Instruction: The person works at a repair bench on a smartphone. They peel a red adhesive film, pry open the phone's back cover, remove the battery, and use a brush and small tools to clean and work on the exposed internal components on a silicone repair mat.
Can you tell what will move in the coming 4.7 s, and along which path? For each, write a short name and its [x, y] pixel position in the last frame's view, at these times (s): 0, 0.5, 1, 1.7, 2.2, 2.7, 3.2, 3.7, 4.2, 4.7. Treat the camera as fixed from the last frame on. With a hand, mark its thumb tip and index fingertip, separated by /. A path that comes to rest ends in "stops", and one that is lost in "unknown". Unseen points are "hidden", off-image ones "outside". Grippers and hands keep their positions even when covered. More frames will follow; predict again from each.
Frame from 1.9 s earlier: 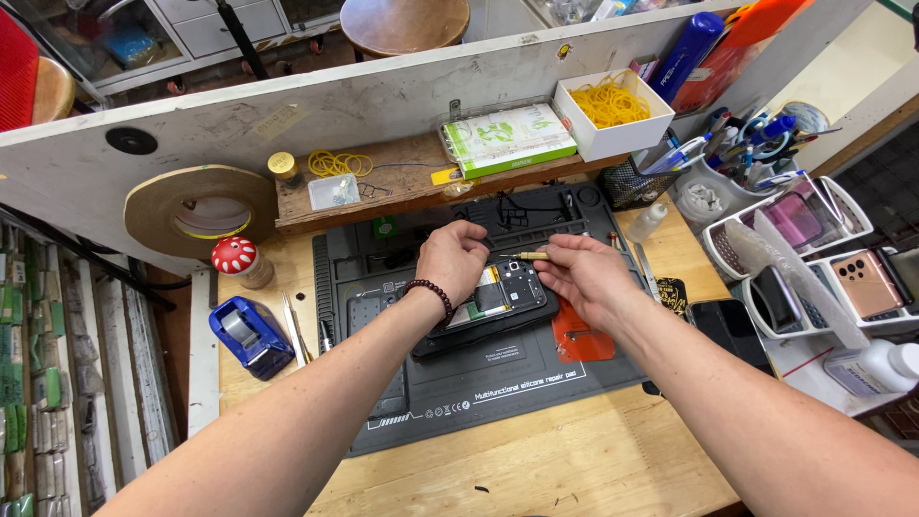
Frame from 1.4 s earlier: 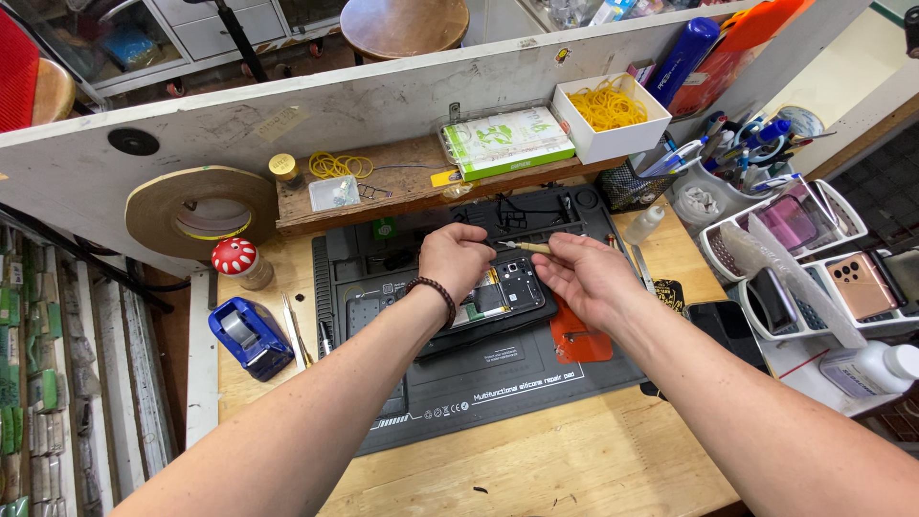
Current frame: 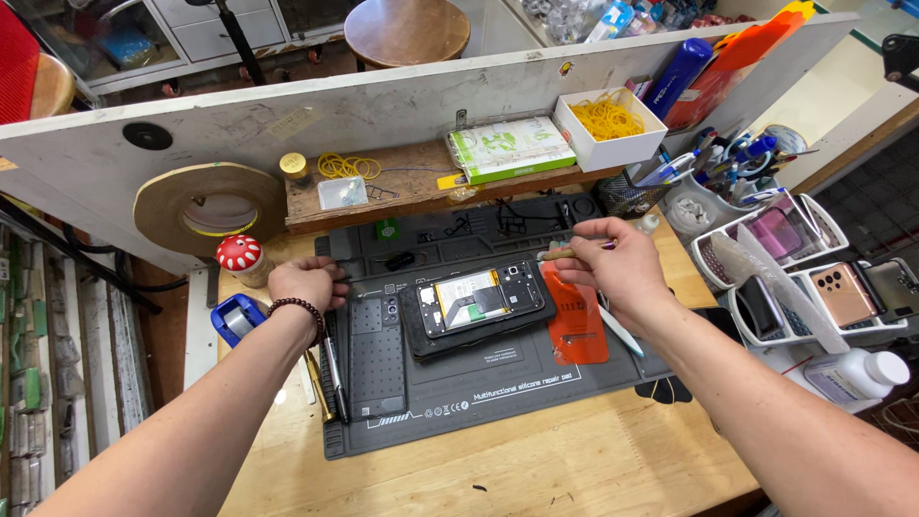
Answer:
small gold screwdriver: [563, 253] [551, 249] [562, 234] [517, 220] hidden hidden hidden [549, 242] [513, 251] [542, 263]
left hand: [332, 268]/[333, 263] [475, 339]/[451, 258] [471, 334]/[450, 278] [470, 329]/[449, 278] [469, 329]/[448, 276] [468, 328]/[447, 279] [471, 329]/[450, 274] [474, 306]/[449, 264] [473, 271]/[473, 271] [342, 269]/[342, 265]
right hand: [576, 239]/[576, 231] [563, 240]/[557, 216] [556, 240]/[550, 220] [530, 214]/[508, 204] [522, 224]/[509, 209] [530, 227]/[509, 209] [529, 231]/[514, 219] [550, 235]/[548, 213] [529, 236]/[527, 217] [551, 248]/[551, 234]

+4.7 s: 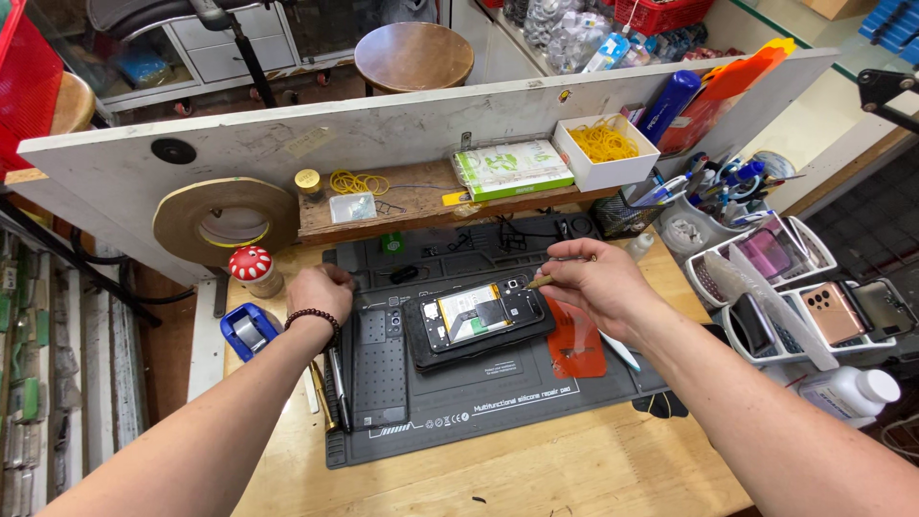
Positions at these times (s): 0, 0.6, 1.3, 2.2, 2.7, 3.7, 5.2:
small gold screwdriver: [543, 280] [557, 279] [544, 277] hidden hidden hidden [497, 273]
left hand: [348, 284]/[348, 280] [462, 338]/[438, 278] [475, 347]/[445, 296] [474, 345]/[445, 298] [473, 345]/[443, 293] [475, 345]/[444, 293] [466, 295]/[462, 293]
right hand: [552, 266]/[552, 253] [561, 269]/[559, 255] [543, 270]/[539, 256] [519, 257]/[527, 255] [521, 265]/[515, 245] [509, 262]/[495, 255] [512, 264]/[505, 241]

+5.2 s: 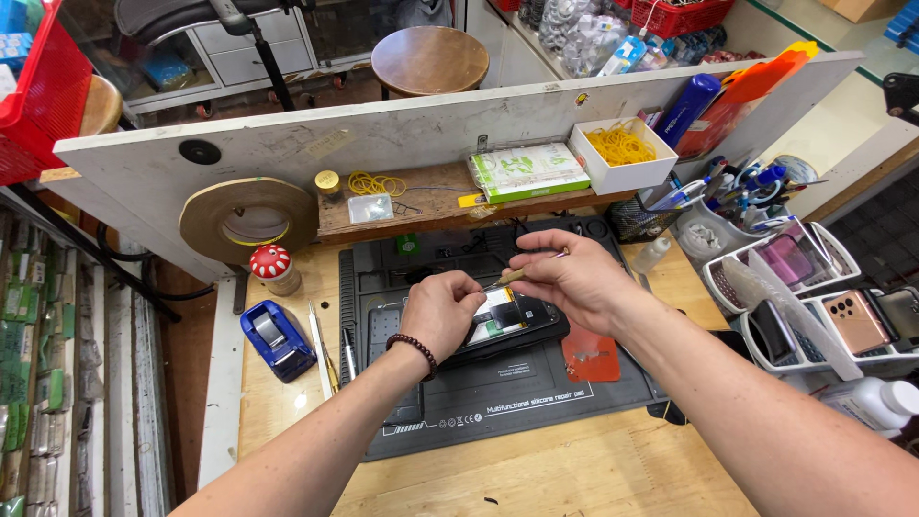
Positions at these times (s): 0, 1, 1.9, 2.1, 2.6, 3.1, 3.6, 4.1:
small gold screwdriver: [513, 276] [572, 298] [535, 297] [525, 295] stops
left hand: [481, 297]/[476, 295] [393, 279]/[397, 276] [490, 354]/[465, 300] stops
right hand: [527, 267]/[521, 244] [578, 285]/[575, 273] [538, 304]/[534, 289] [527, 300]/[529, 293] [531, 301]/[526, 289] [530, 296]/[519, 289] [523, 301]/[506, 289] [535, 313]/[519, 295]

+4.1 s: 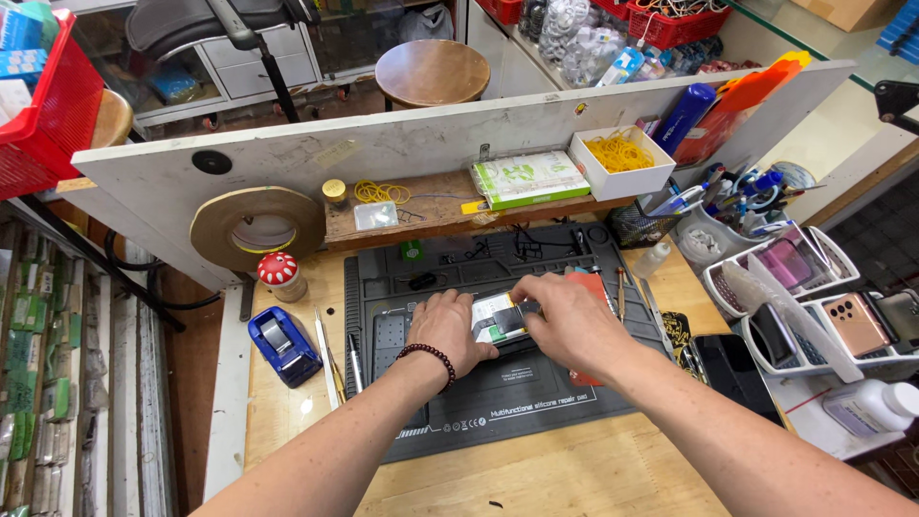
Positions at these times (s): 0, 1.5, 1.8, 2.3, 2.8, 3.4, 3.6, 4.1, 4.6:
small gold screwdriver: [523, 304] [553, 317] [557, 320] [558, 327] [545, 317] [563, 312] [568, 317] [587, 304] [580, 313]
left hand: [494, 357]/[468, 305] [509, 343]/[506, 338] [503, 343]/[502, 336] [495, 340]/[501, 328] [520, 318]/[516, 319] [384, 280]/[385, 284] [364, 287]/[363, 285] [412, 300]/[413, 290] [499, 360]/[472, 308]
right hand: [537, 317]/[522, 300] [561, 305]/[553, 291] [570, 305]/[572, 296] [579, 319]/[571, 317] [564, 307]/[553, 308] [583, 302]/[573, 300] [587, 307]/[576, 306] [600, 292]/[600, 273] [581, 305]/[576, 283]

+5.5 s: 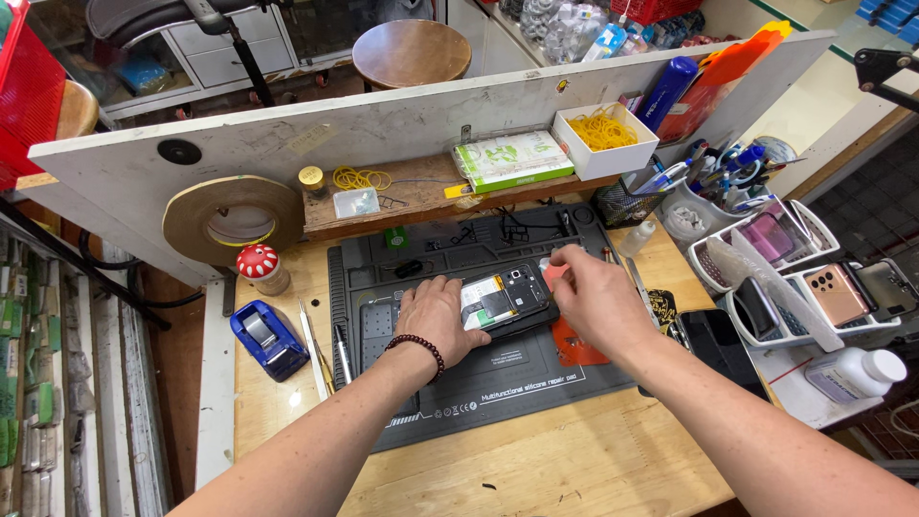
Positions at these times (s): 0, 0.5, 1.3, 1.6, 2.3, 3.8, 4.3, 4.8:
small gold screwdriver: [554, 289] hidden hidden hidden [560, 285] [565, 276] [561, 281] [544, 268]
left hand: [486, 344]/[459, 296] [484, 343]/[457, 292] [484, 341]/[457, 291] [485, 342]/[457, 293] [497, 348]/[467, 268] [404, 282]/[395, 273] [485, 340]/[454, 294] [484, 341]/[453, 297]
right hand: [559, 278]/[556, 260] [542, 269]/[551, 271] [526, 279]/[519, 269] [533, 271]/[528, 263] [560, 272]/[552, 261] [570, 261]/[566, 251] [564, 268]/[561, 259] [545, 266]/[543, 254]

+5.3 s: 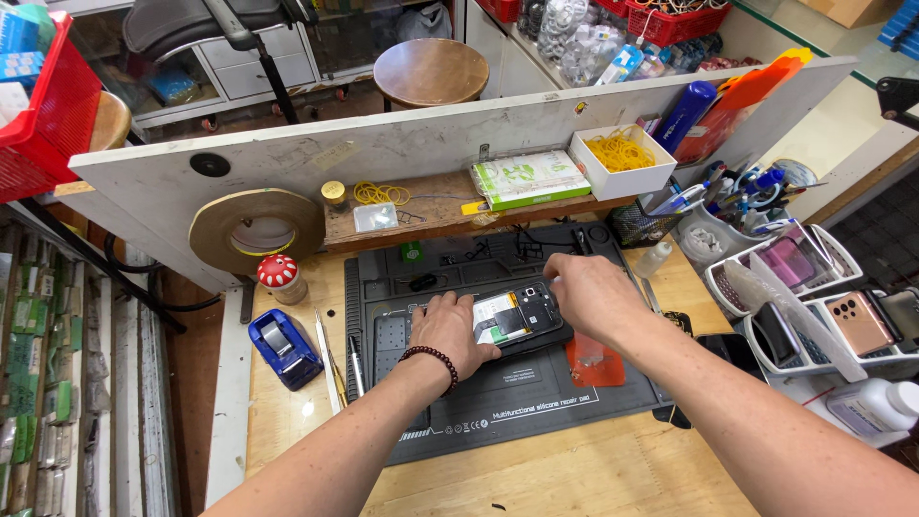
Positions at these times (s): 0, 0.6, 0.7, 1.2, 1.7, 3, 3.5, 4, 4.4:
small gold screwdriver: hidden hidden hidden [551, 285] [582, 290] [549, 302] [566, 310] [588, 300] [574, 296]
left hand: [499, 357]/[468, 309] [497, 358]/[469, 311] [496, 356]/[468, 308] [496, 357]/[467, 303] [502, 356]/[472, 283] [514, 315]/[507, 314] [370, 289]/[372, 286] [382, 287]/[380, 283] [499, 353]/[472, 291]
right hand: [554, 284]/[552, 275] [547, 287]/[534, 278] [550, 284]/[533, 273] [560, 285]/[538, 272] [591, 282]/[581, 260] [570, 287]/[564, 275] [584, 292]/[575, 282] [603, 285]/[603, 274] [577, 284]/[574, 274]

